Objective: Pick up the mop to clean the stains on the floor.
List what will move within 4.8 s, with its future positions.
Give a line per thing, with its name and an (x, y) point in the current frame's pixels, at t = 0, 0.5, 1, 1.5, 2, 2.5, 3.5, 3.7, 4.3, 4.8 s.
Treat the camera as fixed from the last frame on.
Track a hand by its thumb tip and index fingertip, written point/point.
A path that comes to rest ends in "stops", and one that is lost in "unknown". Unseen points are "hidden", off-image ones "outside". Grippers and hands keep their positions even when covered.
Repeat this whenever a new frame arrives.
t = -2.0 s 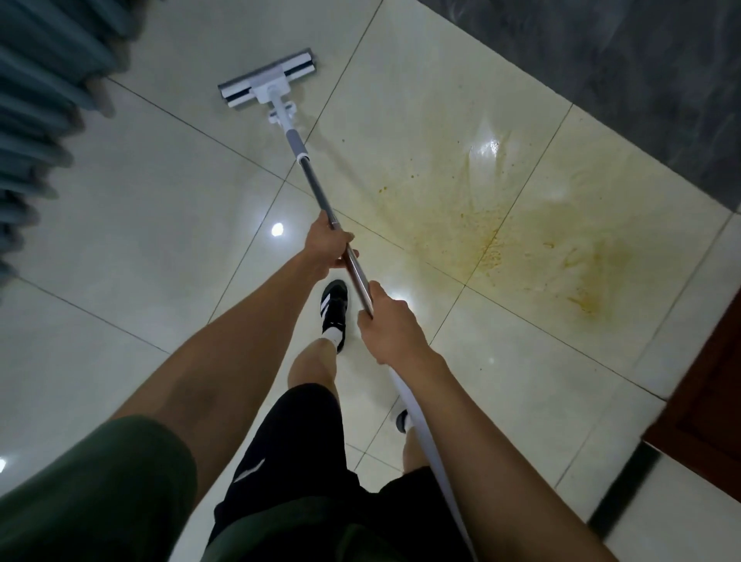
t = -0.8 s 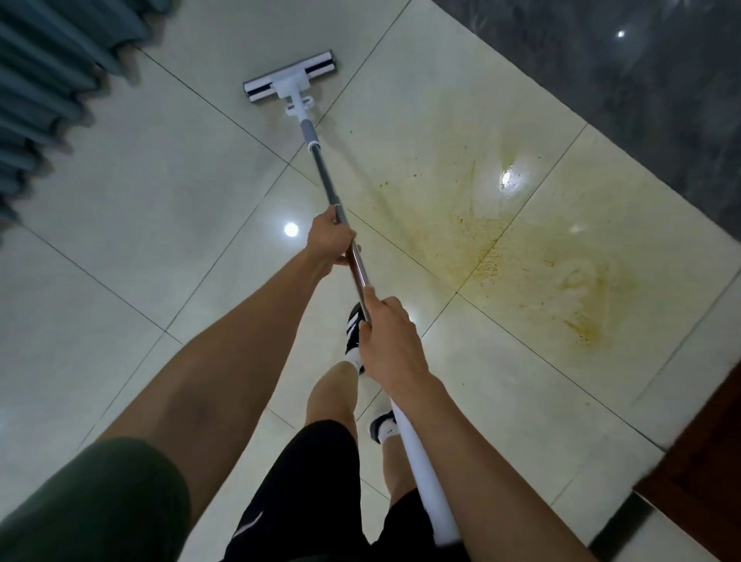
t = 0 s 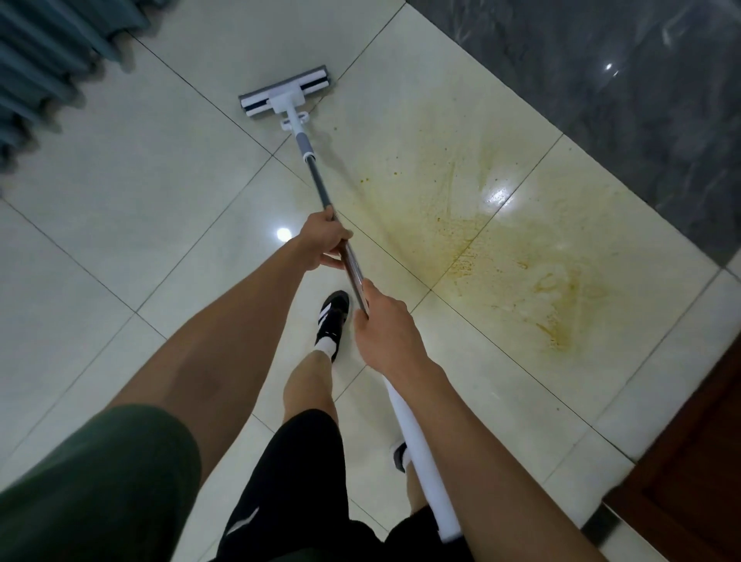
white sponge mop with metal handle: (326, 202) (403, 333) (348, 250) (267, 120) (272, 242) (280, 267) (303, 33) (280, 103) (215, 239) (294, 127)
left hand: (352, 244)/(347, 229) (415, 353)/(408, 337) (358, 273)/(355, 260) (290, 165)/(289, 161) (294, 283)/(295, 270) (297, 307)/(300, 277) (310, 88)/(316, 83) (288, 150)/(297, 142) (226, 275)/(245, 253) (302, 166)/(306, 151)
right hand: (364, 314)/(370, 281) (454, 463)/(447, 421) (373, 354)/(376, 321) (271, 219)/(285, 198) (250, 372)/(258, 345) (241, 409)/(248, 375) (257, 116)/(266, 111) (218, 189)/(226, 178) (116, 341)/(113, 331) (230, 202)/(251, 193)

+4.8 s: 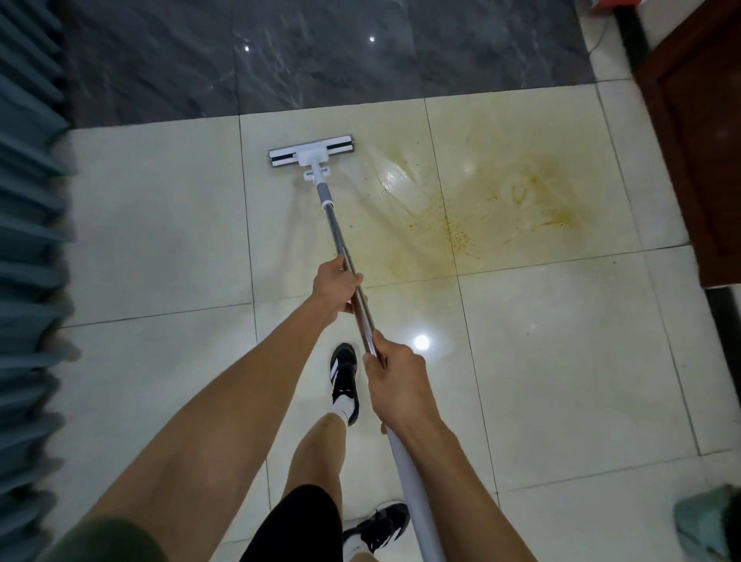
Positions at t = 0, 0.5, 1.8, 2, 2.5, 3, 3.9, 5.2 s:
white sponge mop with metal handle: (343, 250) (344, 150) (425, 271) (408, 192) (407, 121) (448, 242) (465, 234) (542, 254)
left hand: (357, 273)/(354, 259) (361, 186)/(356, 173) (428, 294)/(414, 272) (414, 221)/(404, 207) (412, 163)/(411, 152) (452, 285)/(445, 267) (461, 269)/(445, 247) (525, 289)/(524, 281)
right hand: (371, 342)/(368, 322) (377, 224)/(373, 215) (455, 372)/(444, 348) (430, 269)/(423, 253) (428, 193)/(422, 183) (474, 353)/(462, 335) (483, 332)/(471, 311) (571, 362)/(565, 349)

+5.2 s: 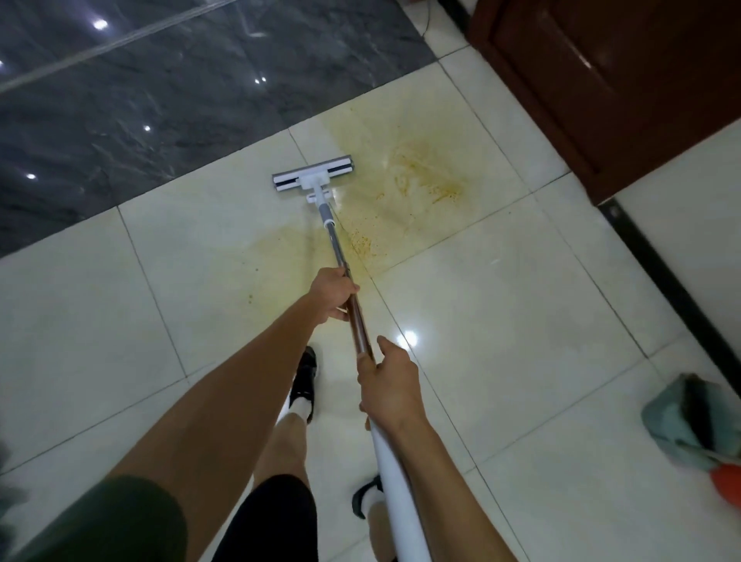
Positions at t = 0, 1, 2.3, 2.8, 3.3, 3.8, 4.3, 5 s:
white sponge mop with metal handle: (342, 261) (350, 139) (494, 287) (443, 184) (416, 89) (493, 173) (580, 254) (485, 77)
left hand: (358, 292)/(357, 284) (362, 173)/(360, 171) (499, 319)/(486, 303) (446, 215)/(432, 205) (420, 129)/(421, 122) (500, 215)/(487, 210) (574, 290)/(551, 269) (481, 114)/(476, 110)
right hand: (368, 357)/(378, 342) (374, 196)/(369, 190) (554, 390)/(546, 359) (487, 249)/(481, 232) (448, 141)/(447, 133) (548, 246)/(540, 231) (652, 343)/(637, 320) (515, 119)/(512, 113)

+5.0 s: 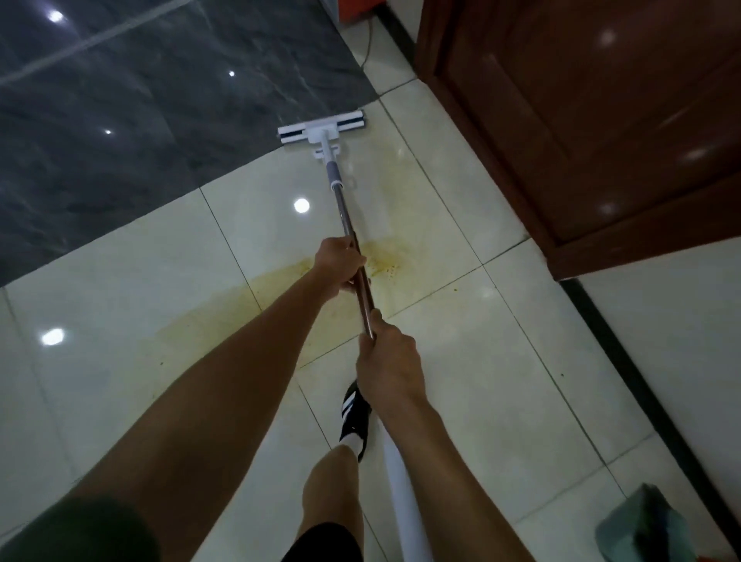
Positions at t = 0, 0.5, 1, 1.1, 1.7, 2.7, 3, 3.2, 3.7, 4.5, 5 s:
white sponge mop with metal handle: (348, 229) (371, 236) (493, 463) (511, 505) (465, 341) (444, 246) (493, 386) (533, 470) (556, 531) (457, 221) (459, 336)
left hand: (358, 262)/(356, 249) (386, 271)/(382, 264) (493, 488)/(474, 444) (509, 525)/(483, 470) (465, 374)/(447, 336) (448, 284)/(449, 272) (493, 418)/(488, 410) (528, 493)/(521, 485) (545, 548)/(534, 515) (452, 259)/(453, 255) (457, 380)/(451, 361)
right hand: (366, 323)/(375, 298) (399, 341)/(406, 318) outside outside (510, 488)/(507, 443) (485, 351)/(482, 322) (556, 547)/(543, 497) outside outside (479, 323)/(479, 307) (480, 490)/(481, 454)

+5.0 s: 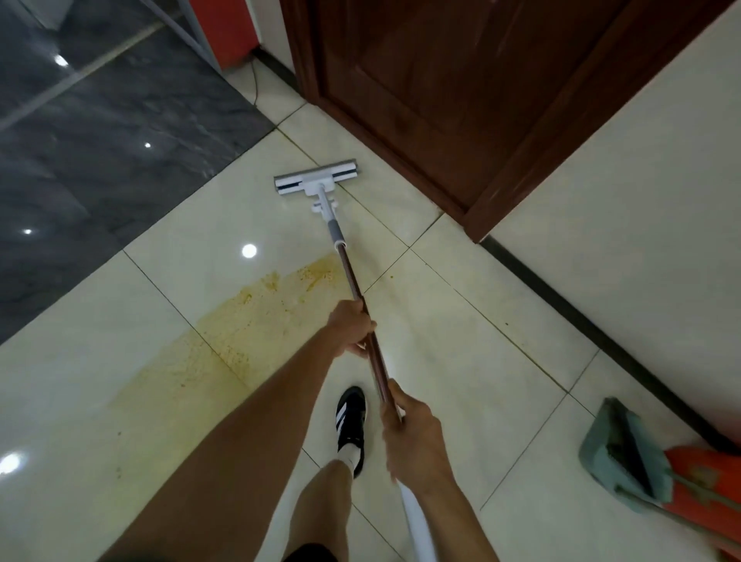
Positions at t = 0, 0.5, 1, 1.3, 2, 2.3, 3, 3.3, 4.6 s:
white sponge mop with metal handle: (355, 291) (419, 491) (405, 380) (394, 274) (451, 322) (482, 352) (331, 418) (125, 561) outside
left hand: (373, 334)/(368, 321) (430, 519)/(415, 475) (413, 402)/(411, 390) (402, 311)/(401, 296) (462, 345)/(451, 339) (488, 367)/(479, 364) (354, 415)/(347, 416) (199, 515)/(195, 517) outside
right hand: (391, 406)/(392, 380) outside (437, 511)/(425, 481) (423, 376)/(416, 354) (513, 447)/(499, 402) (560, 487)/(541, 435) (455, 558)/(415, 499) outside outside

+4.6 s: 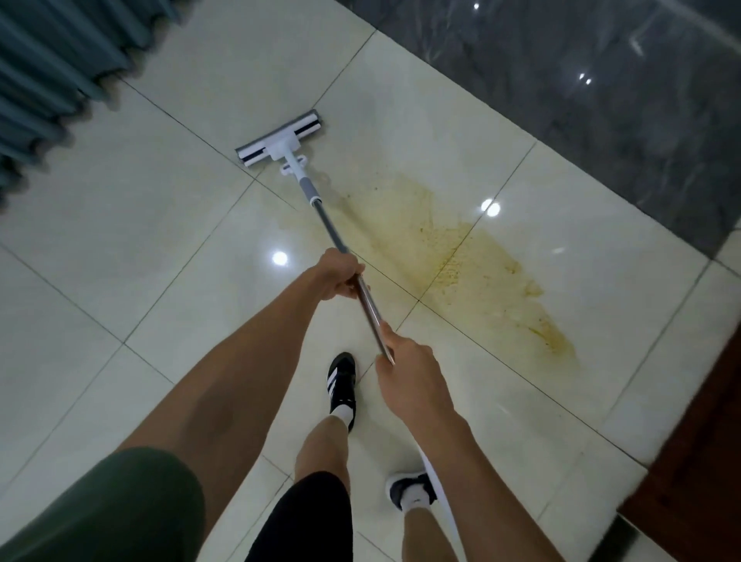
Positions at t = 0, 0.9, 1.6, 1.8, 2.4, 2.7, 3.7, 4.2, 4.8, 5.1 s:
white sponge mop with metal handle: (337, 240) (491, 342) (422, 262) (423, 342) outside (425, 530) (390, 497) outside (447, 408) (478, 364)
left hand: (366, 273)/(362, 276) (489, 363)/(481, 362) (424, 293)/(418, 296) (424, 368)/(417, 367) outside (419, 523)/(415, 521) (386, 495)/(381, 497) outside (435, 412)/(430, 410) (460, 374)/(455, 375)
right hand: (390, 354)/(393, 318) (539, 485)/(541, 437) (435, 392)/(444, 353) (429, 496)/(439, 447) outside outside outside outside (384, 518)/(412, 492) (416, 463)/(440, 444)

